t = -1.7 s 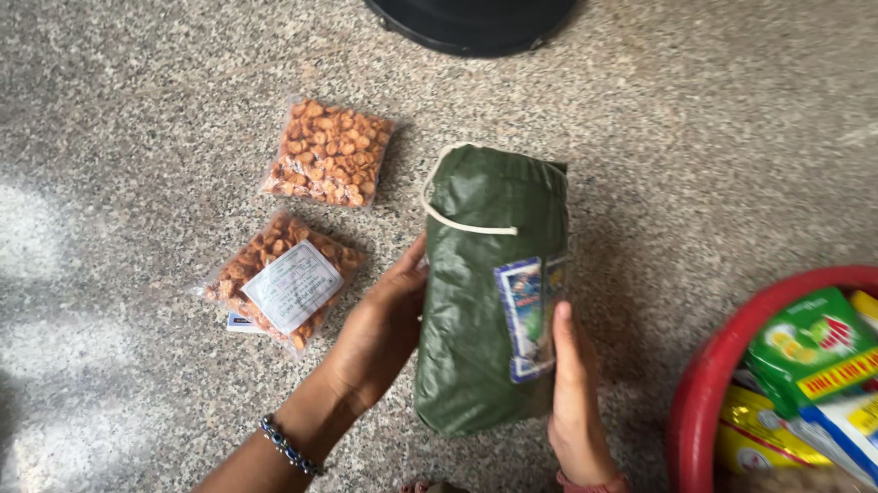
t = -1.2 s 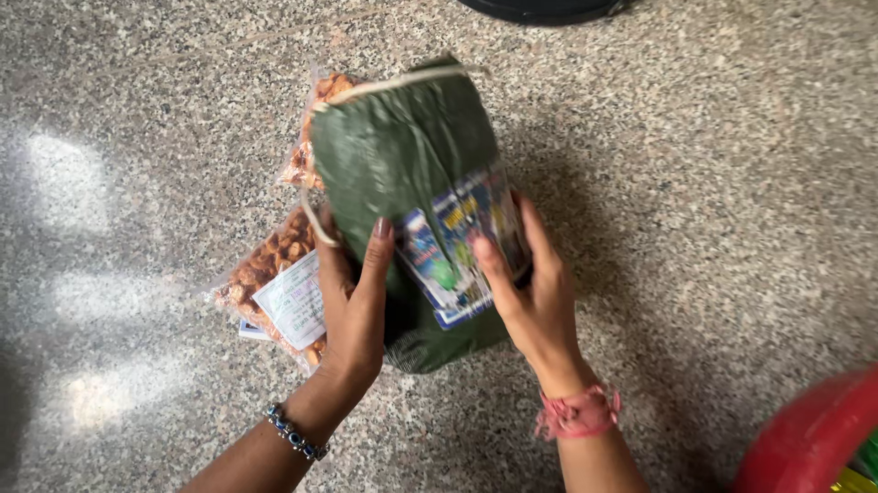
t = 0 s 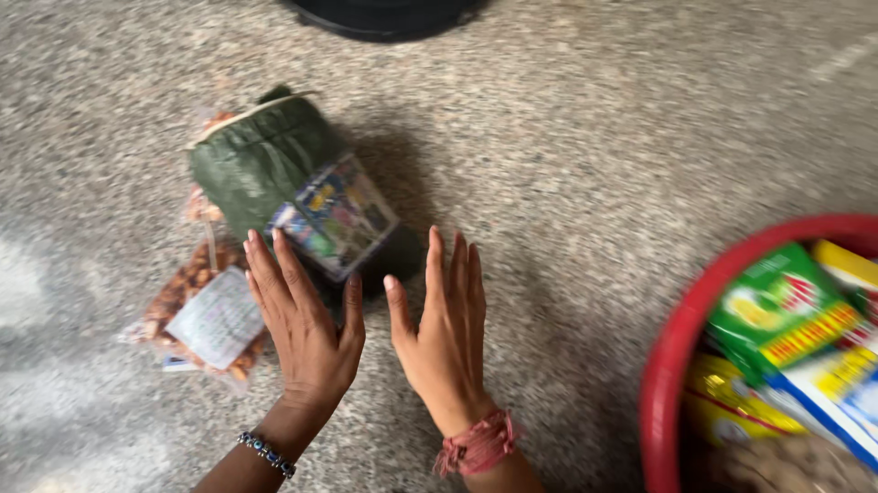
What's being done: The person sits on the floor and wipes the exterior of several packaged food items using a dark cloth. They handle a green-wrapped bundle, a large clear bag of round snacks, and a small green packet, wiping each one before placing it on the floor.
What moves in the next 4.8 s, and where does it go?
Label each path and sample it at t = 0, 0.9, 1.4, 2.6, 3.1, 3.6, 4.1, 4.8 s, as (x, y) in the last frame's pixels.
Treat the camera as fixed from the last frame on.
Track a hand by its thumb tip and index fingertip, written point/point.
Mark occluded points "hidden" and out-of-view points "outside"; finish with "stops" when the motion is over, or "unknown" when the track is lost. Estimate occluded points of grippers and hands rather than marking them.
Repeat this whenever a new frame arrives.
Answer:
large clear bag of round snacks: (775, 466) (775, 466) (775, 466) (686, 464) (701, 488) outside (660, 401) (506, 382)
left hand: (355, 277)/(275, 231) (659, 466)/(673, 381) outside outside outside outside outside outside
right hand: (386, 282)/(438, 227) outside outside outside outside outside outside outside

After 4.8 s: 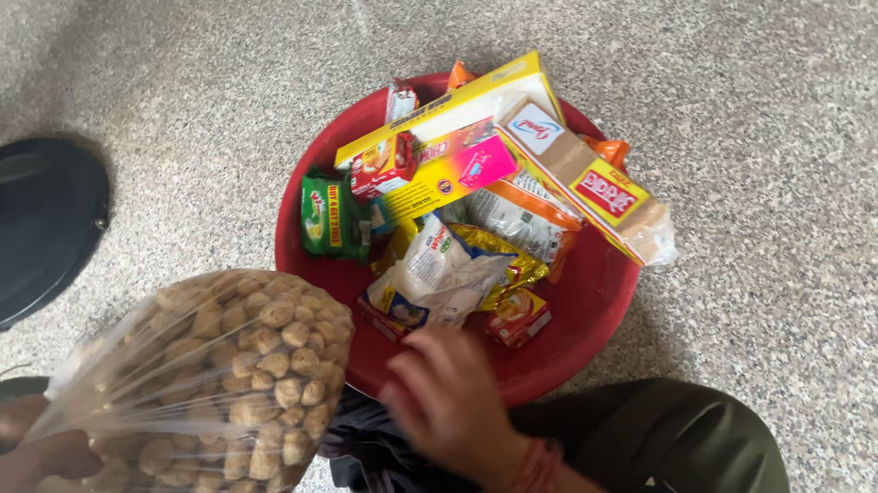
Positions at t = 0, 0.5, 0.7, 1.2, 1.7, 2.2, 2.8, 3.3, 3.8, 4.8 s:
large clear bag of round snacks: (206, 386) (179, 420) (181, 432) (263, 385) (260, 374) (246, 378) (267, 375) (270, 366) (267, 370) (278, 374)
red plastic basin of groceries: (458, 236) (465, 228) (465, 201) (493, 165) (457, 162) stops
dark cloth: (377, 441) (377, 441) (377, 441) (377, 441) (377, 441) (402, 418) (232, 354) (222, 368) (296, 281) (226, 349)
left hand: (139, 398)/(142, 388) (92, 451)/(98, 440) (87, 464)/(93, 450) (197, 396)/(205, 395) (235, 392)/(242, 388) (225, 385)/(214, 382) (253, 368)/(239, 340) (245, 370)/(230, 321) (252, 370)/(234, 327) (261, 369)/(242, 328)
right hand: (385, 392)/(398, 363) (383, 394)/(419, 373) (424, 363)/(467, 345) (581, 313)/(590, 254) (464, 425)/(465, 372) (427, 396)/(424, 352) (241, 364)/(219, 300) (260, 408)/(232, 338) (281, 240)/(292, 240) (270, 357)/(263, 303)

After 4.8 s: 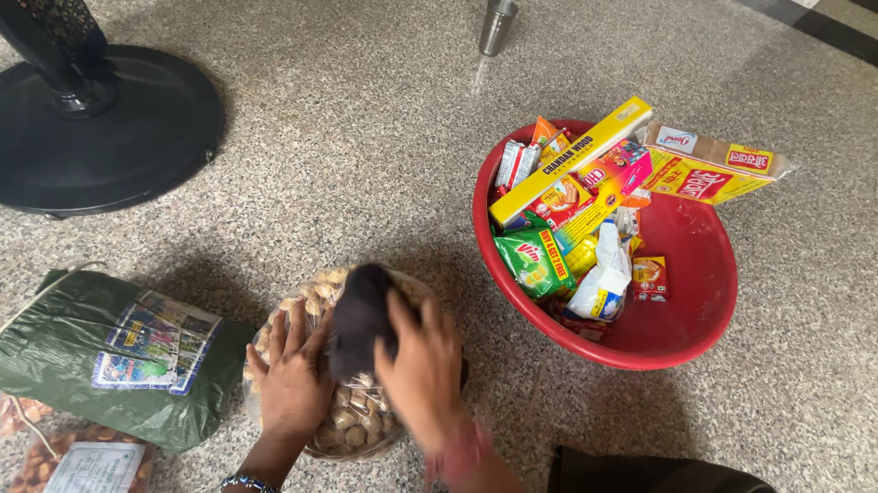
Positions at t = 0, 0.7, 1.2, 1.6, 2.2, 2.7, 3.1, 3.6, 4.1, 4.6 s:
large clear bag of round snacks: (350, 364) (340, 365) (344, 368) (349, 372) (349, 372) (350, 386) (355, 384) (360, 375) stops
dark cloth: (368, 322) (404, 307) (422, 322) (448, 363) (407, 292) (408, 338) (419, 422) (417, 375) (410, 415) (446, 377)
left hand: (330, 355)/(331, 309) (327, 361)/(340, 311) (328, 361)/(341, 315) (326, 364)/(341, 322) (325, 365)/(340, 318) (325, 372)/(290, 335) (337, 337)/(374, 298) (358, 359)/(367, 312) (353, 345)/(359, 312) (345, 373)/(362, 315)
right hand: (380, 344)/(396, 294) (418, 301)/(434, 270) (440, 316)/(461, 282) (466, 354)/(468, 349) (421, 275)/(430, 252) (424, 336)/(434, 313) (433, 448)/(453, 403) (420, 360)/(439, 315) (417, 430)/(431, 369) (460, 329)/(466, 317)

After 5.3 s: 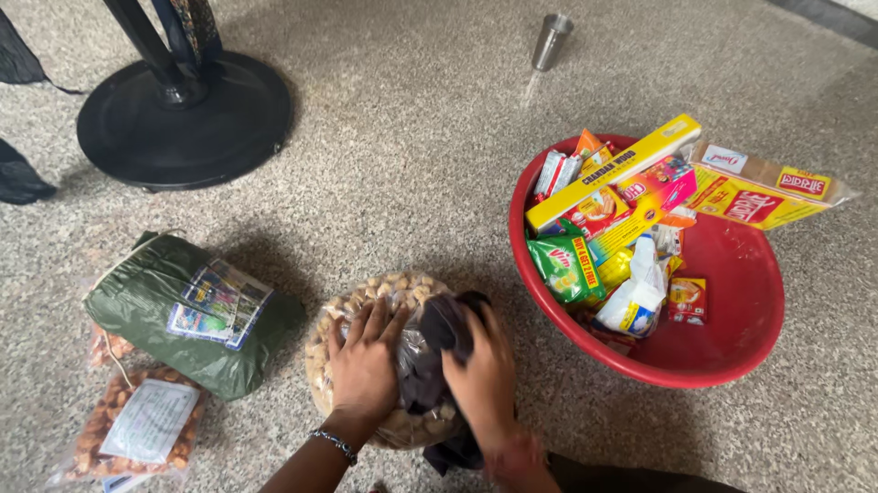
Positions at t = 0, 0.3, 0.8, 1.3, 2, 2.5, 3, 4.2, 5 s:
large clear bag of round snacks: (392, 359) (394, 360) (392, 363) (389, 362) (393, 367) (386, 378) stops
dark cloth: (442, 356) (464, 415) (490, 381) (453, 343) (416, 433) (428, 372) (446, 414) (465, 351) (456, 347)
left hand: (377, 351)/(401, 306) (381, 348)/(403, 309) (387, 345)/(407, 311) (371, 362)/(398, 306) (394, 323)/(437, 292) (378, 337)/(409, 287) (395, 337)/(413, 289) (395, 338)/(408, 289) (391, 333)/(400, 288)
right hand: (451, 350)/(467, 305) (482, 418)/(503, 375) (502, 357)/(503, 337) (457, 295)/(463, 275) (442, 434)/(475, 411) (437, 329)/(446, 306) (454, 413)/(489, 371) (448, 295)/(466, 313) (423, 292)/(446, 322)

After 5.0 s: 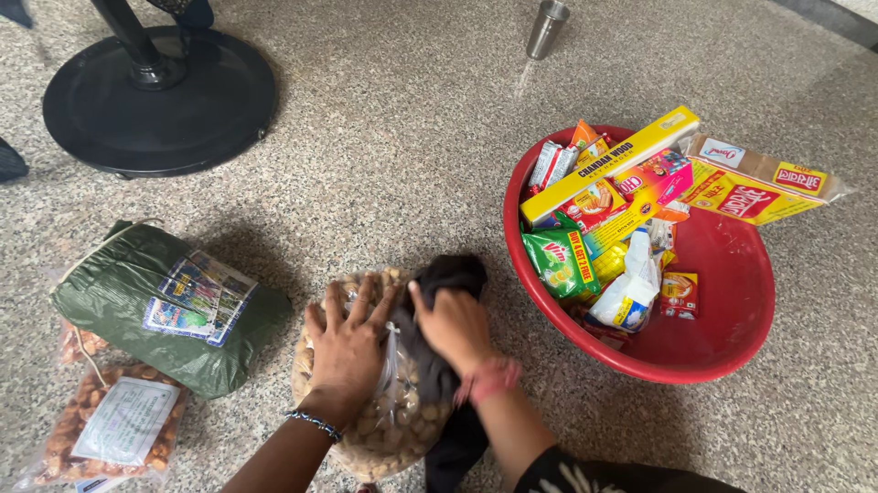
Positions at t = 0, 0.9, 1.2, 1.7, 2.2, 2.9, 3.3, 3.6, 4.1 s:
large clear bag of round snacks: (373, 373) (364, 368) (373, 360) (375, 351) (371, 350) (369, 349) (371, 351) (368, 349) (385, 351)
dark cloth: (447, 342) (458, 330) (461, 344) (463, 373) (469, 359) (457, 368) (452, 355) (458, 377) (501, 381)
left hand: (380, 330)/(390, 282) (355, 370)/(270, 358) (371, 331)/(320, 294) (383, 326)/(346, 281) (383, 323)/(344, 280) (385, 323)/(351, 285) (386, 326)/(355, 285) (386, 324)/(356, 284) (327, 362)/(270, 348)
right hand: (414, 287)/(437, 317) (422, 282)/(440, 301) (457, 318)/(470, 348) (446, 349)/(455, 348) (456, 341)/(460, 359) (462, 323)/(464, 351) (421, 346)/(438, 323) (474, 311)/(455, 322) (558, 324)/(528, 308)

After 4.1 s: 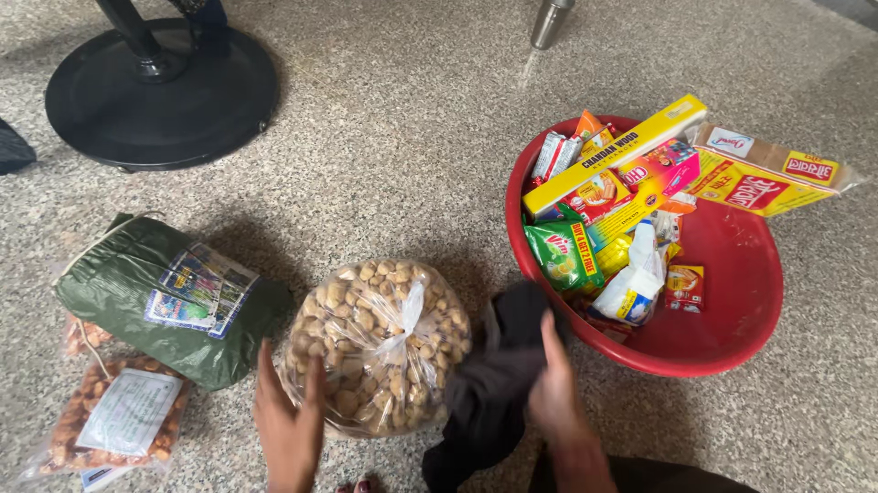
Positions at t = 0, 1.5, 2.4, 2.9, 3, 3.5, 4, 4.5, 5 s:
large clear bag of round snacks: (377, 348) (377, 348) (377, 352) (375, 353) (374, 351) (376, 354) (377, 347) (385, 349) (359, 355)
dark cloth: (494, 377) (481, 366) (471, 379) (447, 372) (444, 366) (463, 396) (484, 350) (462, 390) (435, 368)
left hand: (317, 361)/(260, 347) (393, 323)/(384, 277) (391, 327)/(389, 283) (391, 326)/(387, 283) (392, 326)/(386, 283) (389, 331)/(382, 286) (362, 367)/(283, 359) (359, 313)/(314, 282) (387, 317)/(349, 276)
right hand: (551, 319)/(521, 303) (445, 269)/(436, 287) (460, 279)/(444, 298) (413, 333)/(427, 310) (411, 305)/(435, 297) (478, 330)/(453, 338) (494, 266)/(490, 269) (448, 340)/(456, 353) (389, 314)/(416, 310)

